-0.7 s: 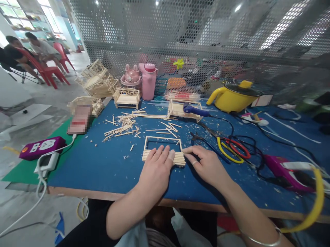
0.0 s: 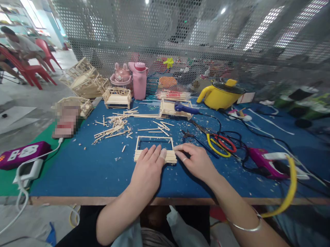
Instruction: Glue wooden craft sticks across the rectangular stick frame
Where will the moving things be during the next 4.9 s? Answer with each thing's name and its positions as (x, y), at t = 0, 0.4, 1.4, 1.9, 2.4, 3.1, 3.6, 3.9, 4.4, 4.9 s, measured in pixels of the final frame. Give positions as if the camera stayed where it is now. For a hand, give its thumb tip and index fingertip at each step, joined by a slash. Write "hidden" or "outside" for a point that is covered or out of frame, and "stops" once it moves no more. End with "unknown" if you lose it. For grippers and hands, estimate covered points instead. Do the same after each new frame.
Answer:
wooden craft stick: hidden (171, 148) (175, 134) (178, 127) (182, 128) (180, 136) (180, 137) (180, 139) (180, 142) (179, 144)
blue-handled cutting pliers: (190, 137) (190, 137) (190, 137) (203, 142) (195, 150) (192, 151) (193, 153) (194, 155) (195, 154) (194, 159)
left hand: (160, 159)/(165, 151) (166, 159)/(169, 145) (170, 139)/(164, 152) (178, 131)/(169, 143) (185, 131)/(176, 143) (183, 136)/(177, 149) (182, 138)/(175, 150) (191, 142)/(184, 150) (186, 142)/(177, 157) (191, 146)/(177, 158)
right hand: (176, 151)/(172, 153) (185, 149)/(181, 150) (187, 151)/(194, 148) (202, 150)/(204, 155) (209, 172)/(190, 152) (210, 177)/(192, 167) (202, 173)/(193, 148) (204, 174)/(188, 155) (207, 177)/(192, 155) (204, 177)/(188, 154)

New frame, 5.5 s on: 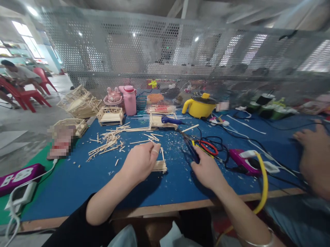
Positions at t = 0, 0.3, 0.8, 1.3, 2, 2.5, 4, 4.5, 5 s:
wooden craft stick: (155, 154) (152, 156) (148, 158) (147, 160) (154, 160) (157, 160) (153, 153) (155, 156) (156, 151)
blue-handled cutting pliers: (190, 147) (179, 148) stops
left hand: (158, 144)/(158, 155) (147, 157)/(160, 143) (131, 159)/(134, 147) (133, 168)/(130, 159) (150, 169)/(149, 154) (153, 168)/(154, 159) (143, 152)/(143, 158) (143, 153)/(145, 158) (149, 150)/(153, 153)
right hand: (193, 161)/(187, 147) (177, 154)/(185, 145) (166, 156)/(164, 159) (161, 157)/(159, 160) (163, 158)/(157, 161) (171, 158)/(167, 160) (173, 139)/(170, 138) (164, 151)/(160, 150) (163, 152)/(159, 151)

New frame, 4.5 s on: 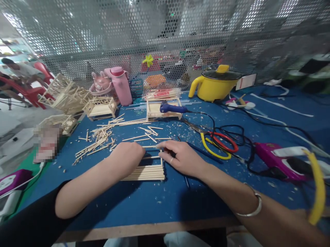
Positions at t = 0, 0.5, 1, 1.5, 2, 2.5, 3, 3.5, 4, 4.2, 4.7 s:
wooden craft stick: (150, 158) (151, 151) (147, 158) (140, 161) (137, 164) stops
left hand: (134, 154)/(138, 159) (141, 151)/(147, 153) (132, 156)/(143, 145) (106, 170)/(105, 155) (122, 174)/(118, 162) stops
right hand: (160, 152)/(156, 149) (160, 153)/(154, 151) (161, 159)/(155, 160) (161, 156)/(158, 159) (157, 160)/(155, 162) (159, 157)/(155, 160) (157, 160)/(154, 162) (165, 160)/(153, 163) (166, 160)/(159, 159) (167, 168)/(157, 167) (159, 170)/(154, 161)

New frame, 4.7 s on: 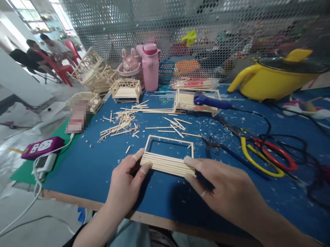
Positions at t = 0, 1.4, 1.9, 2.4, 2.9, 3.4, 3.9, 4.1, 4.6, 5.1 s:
wooden craft stick: (166, 157) (168, 157) (183, 162) (183, 162) (183, 162) (183, 162) (183, 162) (183, 162) (182, 153) (119, 167)
blue hot glue gun: (210, 102) (210, 102) (210, 102) (210, 102) (209, 97) (218, 92) (247, 71) (250, 86) (253, 157) (235, 156)
left hand: (147, 163)/(144, 150) (148, 167)/(151, 146) (174, 173)/(175, 158) (173, 171)/(176, 158) (172, 169)/(177, 157) (173, 169)/(176, 157) (172, 170)/(176, 157) (175, 171)/(177, 158) (168, 149)/(179, 143) (130, 171)/(129, 162)
right hand: (190, 171)/(185, 160) (189, 173)/(182, 159) (222, 150)/(217, 131) (227, 112)/(219, 100) (205, 104)/(205, 100) (214, 99)/(214, 94) (238, 81)/(238, 79) (246, 100)/(244, 94) (269, 176)/(246, 162) (245, 169)/(233, 163)

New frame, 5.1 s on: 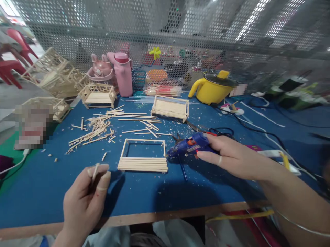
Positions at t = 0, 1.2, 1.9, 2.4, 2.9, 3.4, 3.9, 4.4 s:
wooden craft stick: (95, 172) (124, 173) (130, 173) (129, 174) (125, 166) (150, 173) (149, 152) (150, 154)
blue hot glue gun: (190, 145) (147, 133) (143, 137) (159, 130) (175, 107) stops
left hand: (107, 175)/(106, 166) (112, 173)/(122, 168) (108, 177)/(121, 168) (114, 172)/(119, 166) (108, 175)/(116, 160) (126, 179)/(134, 163) (97, 161)/(100, 145) (99, 165)/(107, 147)
right hand: (195, 153)/(190, 151) (147, 140)/(141, 134) (142, 143)/(142, 141) (159, 136)/(155, 133) (177, 109)/(171, 101) (162, 179)/(159, 176) (163, 154)/(163, 159) (162, 154)/(160, 159)

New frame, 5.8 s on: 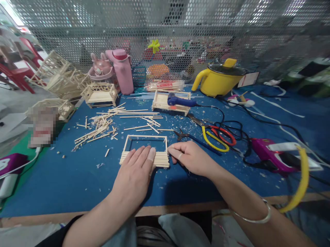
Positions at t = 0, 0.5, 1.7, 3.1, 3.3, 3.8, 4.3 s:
wooden craft stick: (158, 152) (158, 152) (147, 154) (142, 164) (135, 164) stops
left hand: (150, 163)/(156, 150) (117, 171)/(117, 158) (123, 169)/(121, 158) (146, 178)/(145, 155) (148, 174)/(149, 155) (144, 172)/(149, 155) (118, 174)/(116, 152)
right hand: (169, 148)/(175, 162) (164, 175)/(173, 150) (162, 167)/(163, 153) (160, 170)/(165, 150) (159, 170)/(168, 149) (156, 169)/(162, 149) (160, 168)/(181, 140)

